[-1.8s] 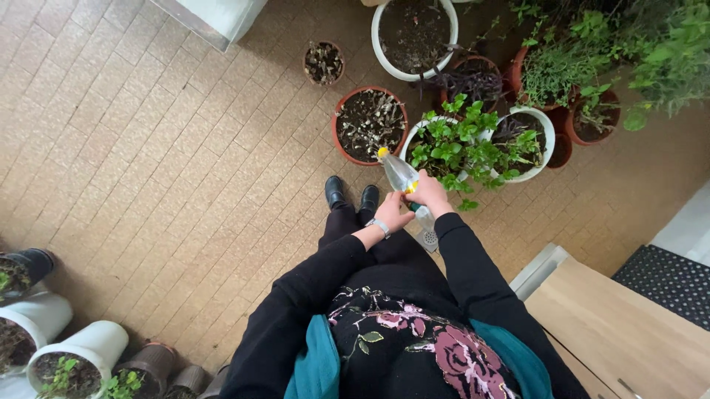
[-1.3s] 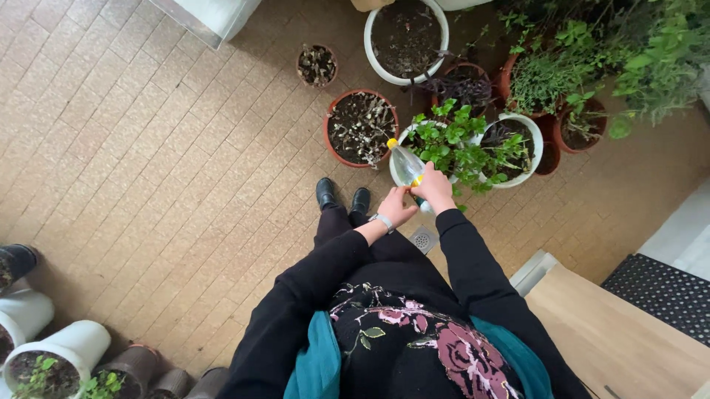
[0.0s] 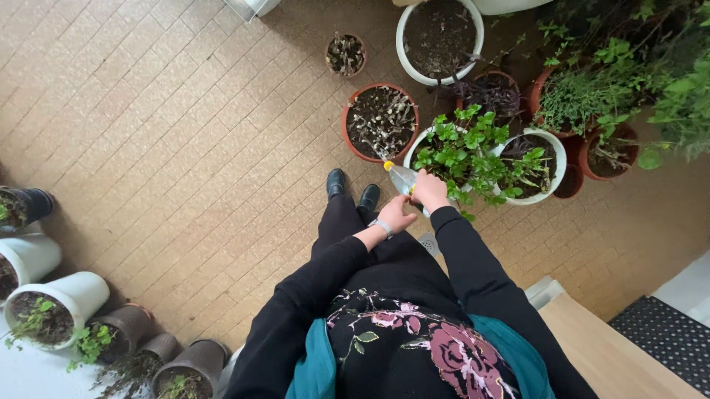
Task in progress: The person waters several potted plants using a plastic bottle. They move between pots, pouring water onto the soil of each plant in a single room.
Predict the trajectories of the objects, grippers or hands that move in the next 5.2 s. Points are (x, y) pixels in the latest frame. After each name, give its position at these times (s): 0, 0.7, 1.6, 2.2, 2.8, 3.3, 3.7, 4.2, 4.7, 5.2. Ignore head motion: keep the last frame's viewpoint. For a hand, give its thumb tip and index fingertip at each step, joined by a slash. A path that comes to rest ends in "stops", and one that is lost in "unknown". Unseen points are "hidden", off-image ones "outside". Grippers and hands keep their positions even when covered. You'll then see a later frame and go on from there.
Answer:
clear plastic bottle with yellow cap: (408, 186) (414, 187) (427, 153) (426, 142) (456, 104) (472, 58) (454, 47) (448, 54) (426, 52) (446, 37)
left hand: (416, 217)/(412, 199) (424, 217)/(420, 203) (424, 186)/(424, 172) (412, 177)/(412, 167) (460, 89)/(446, 92) (478, 63)/(461, 54) (459, 24)/(444, 42) (448, 32)/(434, 51) (412, 60)/(410, 56) (424, 41)/(431, 33)
right hand: (409, 201)/(423, 180) (421, 202)/(431, 183) (427, 168)/(443, 156) (421, 150)/(442, 149) (443, 100)/(461, 118) (471, 36)/(464, 65) (442, 37)/(456, 71) (434, 41)/(453, 78) (414, 39)/(437, 67) (435, 19)/(456, 51)

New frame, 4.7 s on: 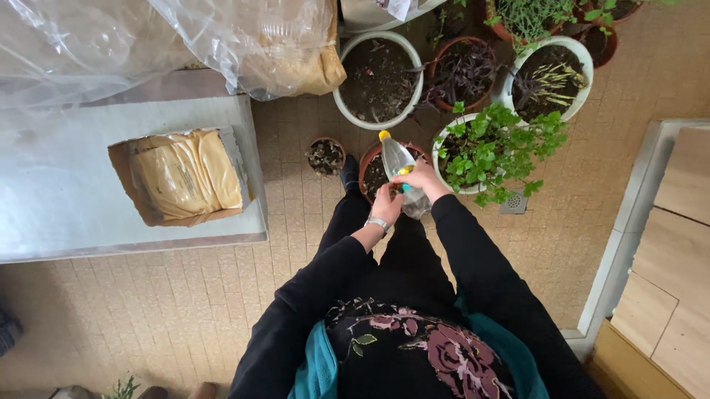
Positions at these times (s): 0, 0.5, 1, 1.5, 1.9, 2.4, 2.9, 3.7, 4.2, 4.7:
clear plastic bottle with yellow cap: (403, 173) (407, 148) (413, 157) (418, 159) (418, 171) (419, 170) (420, 164) (413, 161) (409, 158) (405, 147)
left hand: (402, 197)/(395, 185) (400, 185)/(395, 165) (409, 190)/(406, 174) (413, 192)/(411, 176) (413, 199)/(411, 185) (413, 198)/(411, 186) (412, 198)/(412, 184) (408, 195)/(407, 180) (407, 193)/(405, 179) (406, 190)/(404, 173)
right hand: (389, 181)/(418, 162) (389, 155)/(421, 141) (399, 162)/(430, 146) (403, 167)/(436, 149) (403, 178)/(435, 160) (405, 176)/(437, 157) (406, 172)/(439, 155) (399, 168)/(430, 149) (398, 165)/(426, 147) (395, 159)/(422, 137)

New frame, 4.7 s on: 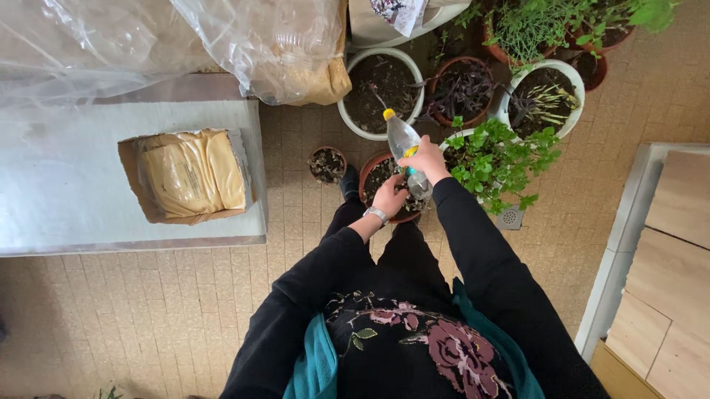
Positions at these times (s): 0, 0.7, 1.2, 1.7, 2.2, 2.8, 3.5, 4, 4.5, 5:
clear plastic bottle with yellow cap: (407, 152) (426, 145) (423, 147) (414, 152) (411, 143) (401, 146) (403, 161) (407, 167) (425, 176) (437, 174)
right hand: (397, 162)/(423, 143) (411, 153)/(444, 134) (412, 155)/(441, 137) (402, 162)/(431, 140) (400, 154)/(430, 132) (393, 156)/(420, 132) (397, 175)/(418, 153) (400, 181)/(420, 160) (415, 185)/(436, 169) (426, 180)/(450, 171)

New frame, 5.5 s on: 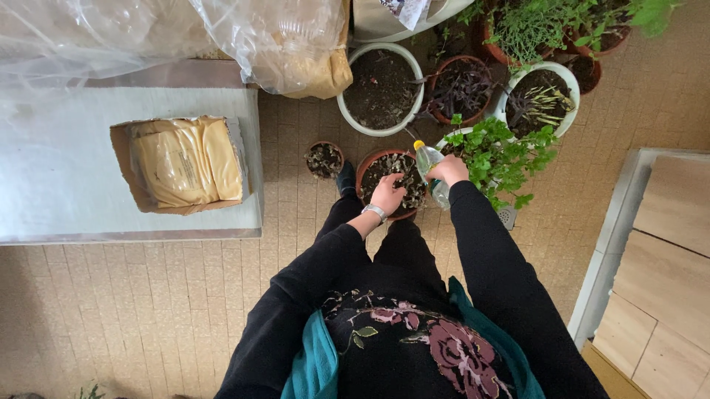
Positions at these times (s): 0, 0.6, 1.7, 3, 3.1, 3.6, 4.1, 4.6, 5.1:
clear plastic bottle with yellow cap: (434, 172) (434, 169) (436, 162) (403, 153) (405, 149) (402, 153) (430, 140) (427, 148) (428, 142)
left hand: (401, 188)/(402, 176) (402, 188)/(402, 175) (403, 189)/(403, 175) (416, 180)/(386, 149) (418, 182)/(391, 148) (418, 177)/(387, 155) (410, 184)/(398, 170) (414, 184)/(404, 167) (425, 185)/(417, 157)
right hand: (424, 178)/(447, 167) (425, 177)/(449, 164) (424, 172)/(451, 156) (389, 144)/(396, 155) (379, 139)/(396, 152) (377, 155)/(399, 156) (413, 156)/(447, 130) (417, 164)/(439, 133) (420, 159)/(441, 134)

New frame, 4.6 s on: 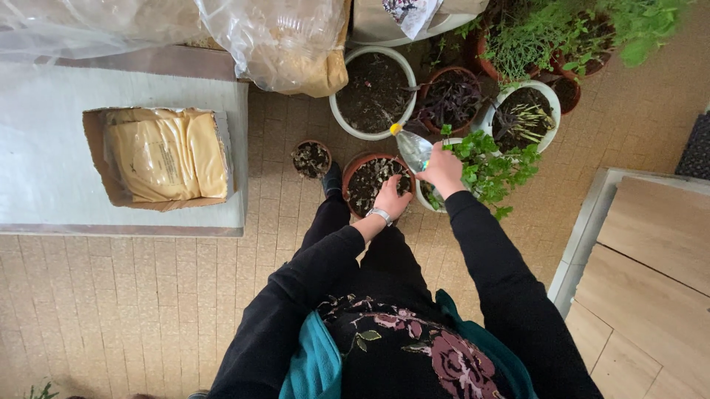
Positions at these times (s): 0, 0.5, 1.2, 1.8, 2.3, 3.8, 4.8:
clear plastic bottle with yellow cap: (425, 161) (426, 155) (432, 164) (437, 168) (441, 172) (454, 164) (452, 136)
left hand: (410, 195)/(400, 177) (421, 198)/(414, 169) (419, 198)/(418, 177) (416, 198)/(416, 179) (414, 199)/(413, 180) (409, 200)/(409, 182) (406, 202)/(405, 183)
right hand: (414, 176)/(437, 147) (417, 171)/(439, 148) (425, 176)/(437, 150) (435, 172)/(441, 155) (441, 172)/(446, 158) (453, 166)/(461, 155) (452, 139)/(460, 129)

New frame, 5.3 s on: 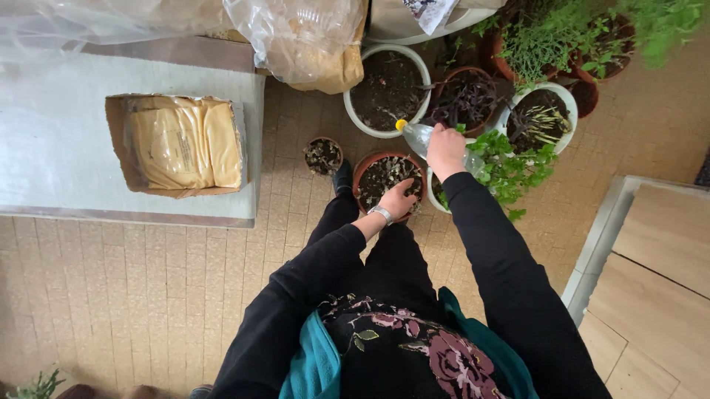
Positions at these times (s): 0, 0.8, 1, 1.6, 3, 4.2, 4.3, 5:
clear plastic bottle with yellow cap: (439, 145) (427, 153) (426, 154) (421, 154) (451, 165) (455, 134) (456, 133) (474, 142)
right hand: (437, 141)/(440, 135) (422, 151)/(427, 144) (421, 151)/(425, 143) (417, 152)/(421, 144) (446, 158)/(449, 154) (450, 135)/(460, 124) (453, 133)/(462, 123) (468, 138)/(480, 131)

